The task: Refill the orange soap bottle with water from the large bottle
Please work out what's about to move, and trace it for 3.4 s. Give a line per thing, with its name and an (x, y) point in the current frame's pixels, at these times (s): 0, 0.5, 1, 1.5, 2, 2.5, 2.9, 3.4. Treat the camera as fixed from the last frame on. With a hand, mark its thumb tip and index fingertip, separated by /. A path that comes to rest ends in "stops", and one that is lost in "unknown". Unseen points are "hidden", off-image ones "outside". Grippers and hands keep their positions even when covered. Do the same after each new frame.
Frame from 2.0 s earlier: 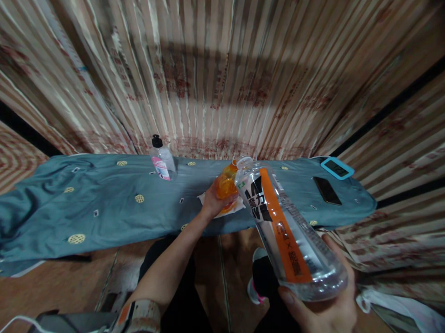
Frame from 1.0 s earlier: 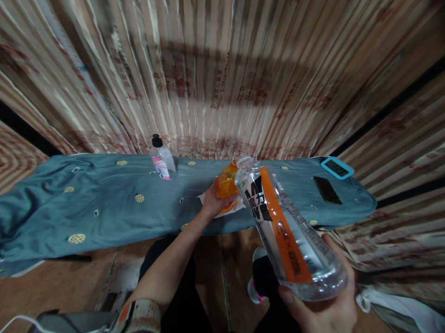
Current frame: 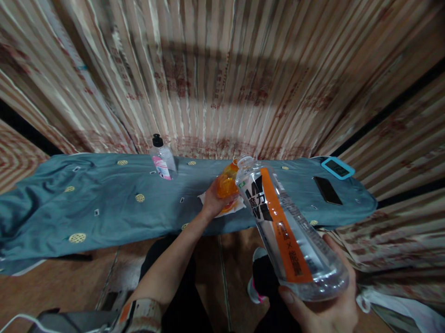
large clear water bottle with orange label: (289, 235) (290, 235) (289, 234) (288, 233) (286, 233) (280, 229) (278, 228) (281, 233)
left hand: (237, 195)/(228, 178) (238, 194)/(228, 179) (235, 187)/(225, 172) (234, 184)/(224, 164) (240, 182)/(228, 159) (238, 173)/(238, 163) (238, 166)/(239, 165) (239, 169)/(241, 166)
right hand: (278, 274)/(329, 238) (279, 275)/(329, 238) (278, 274)/(328, 237) (276, 272)/(327, 237) (276, 271)/(320, 237) (269, 264)/(314, 234) (268, 264)/(313, 234) (272, 267)/(314, 238)

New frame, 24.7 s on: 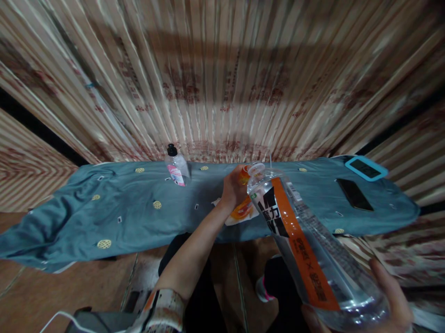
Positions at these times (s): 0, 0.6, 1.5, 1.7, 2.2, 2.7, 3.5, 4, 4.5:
right hand: (297, 289)/(382, 269) (299, 289)/(384, 271) (299, 291)/(387, 276) (297, 295)/(382, 278) (295, 288)/(380, 270) (298, 292)/(383, 274) (293, 293)/(383, 275) (300, 289)/(382, 269) (300, 289)/(383, 269)

